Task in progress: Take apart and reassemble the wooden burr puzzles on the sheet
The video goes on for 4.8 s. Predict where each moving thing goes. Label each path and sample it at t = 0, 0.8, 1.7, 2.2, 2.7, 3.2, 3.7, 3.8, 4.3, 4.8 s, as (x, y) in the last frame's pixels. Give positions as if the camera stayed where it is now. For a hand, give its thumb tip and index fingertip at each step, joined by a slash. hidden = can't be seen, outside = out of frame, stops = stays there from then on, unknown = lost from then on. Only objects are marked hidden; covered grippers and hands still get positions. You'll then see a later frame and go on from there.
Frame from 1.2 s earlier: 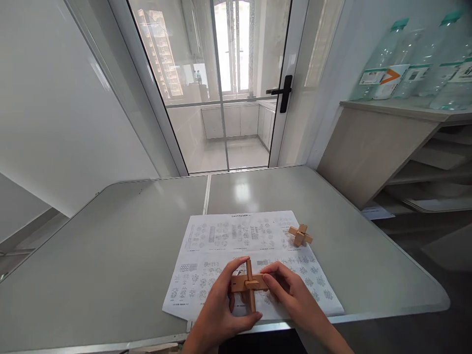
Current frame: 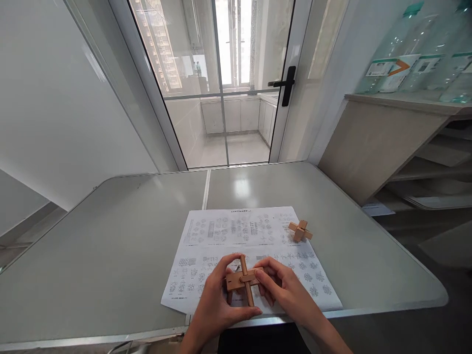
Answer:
wooden burr puzzle marked 2: (245, 279) (239, 279) (241, 285) (247, 295) (250, 299) (248, 292) (240, 284) (239, 284) (232, 274) (227, 260)
notched wooden puzzle slat: hidden hidden (241, 281) (246, 284) (249, 283) (246, 274) (236, 265) (235, 264) (228, 256) (227, 245)
left hand: (260, 314)/(241, 258) (247, 299)/(240, 260) (253, 320)/(239, 257) (261, 340)/(244, 264) (263, 346)/(247, 266) (261, 333)/(242, 259) (255, 315)/(229, 251) (255, 316)/(223, 248) (247, 296)/(223, 248) (231, 266)/(213, 248)
right hand: (256, 266)/(254, 278) (249, 276)/(248, 277) (252, 280)/(249, 288) (258, 286)/(252, 294) (260, 285)/(255, 290) (256, 276)/(250, 276) (244, 264)/(241, 265) (243, 262)/(241, 264) (237, 256)/(235, 257) (236, 248)/(234, 248)

